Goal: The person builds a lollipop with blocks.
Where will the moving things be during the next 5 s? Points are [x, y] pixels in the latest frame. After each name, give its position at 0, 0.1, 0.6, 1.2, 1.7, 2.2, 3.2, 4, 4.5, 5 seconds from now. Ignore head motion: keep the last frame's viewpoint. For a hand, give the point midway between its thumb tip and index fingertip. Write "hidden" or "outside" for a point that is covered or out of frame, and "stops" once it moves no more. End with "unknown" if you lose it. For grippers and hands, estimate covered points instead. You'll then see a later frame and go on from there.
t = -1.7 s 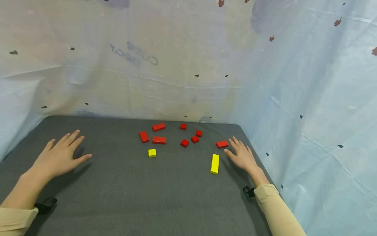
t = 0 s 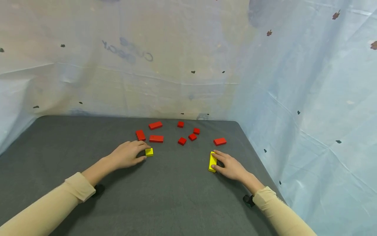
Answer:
long yellow block: [213, 162] [213, 162] [213, 161] [192, 155] [165, 162] [153, 172] [152, 177] stops
small yellow square block: [149, 152] [149, 152] [149, 152] [147, 150] [144, 147] [146, 150] [152, 156] [152, 160] stops
left hand: [144, 154] [145, 155] [145, 155] [143, 154] [140, 151] [141, 154] [148, 159] [148, 161] stops
right hand: [210, 161] [210, 161] [209, 163] [188, 158] [160, 164] [148, 175] [150, 181] [150, 185] stops

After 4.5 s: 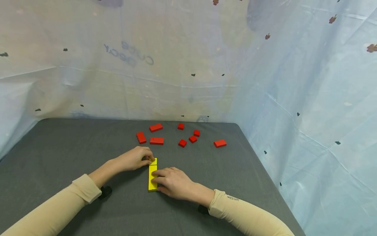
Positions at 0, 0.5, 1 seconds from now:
right hand: [152, 187] [151, 187] [155, 175]

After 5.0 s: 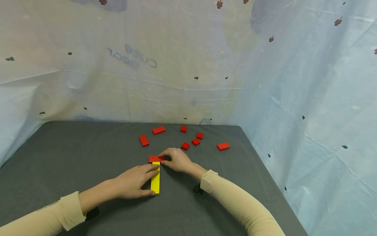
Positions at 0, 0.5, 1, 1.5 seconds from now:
right hand: [157, 160] [168, 147] [182, 145] [183, 147]

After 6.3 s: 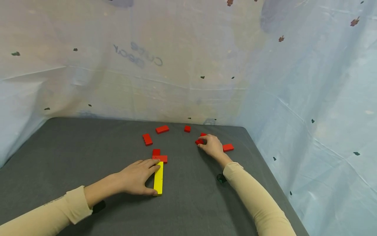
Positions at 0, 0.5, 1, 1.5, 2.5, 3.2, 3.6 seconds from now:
small red square block: [199, 142] [199, 142] [195, 141] [179, 146] [164, 152] stops
right hand: [196, 142] [196, 143] [191, 142] [176, 147] [161, 152] stops

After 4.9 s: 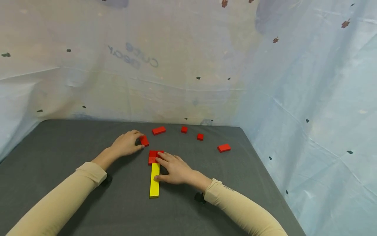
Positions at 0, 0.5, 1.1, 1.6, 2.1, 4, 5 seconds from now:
red rectangular block: [144, 140] [144, 141] [144, 141] [144, 144] [145, 149] stops
left hand: [141, 141] [141, 142] [141, 142] [141, 146] [142, 152] [143, 154] [145, 154]

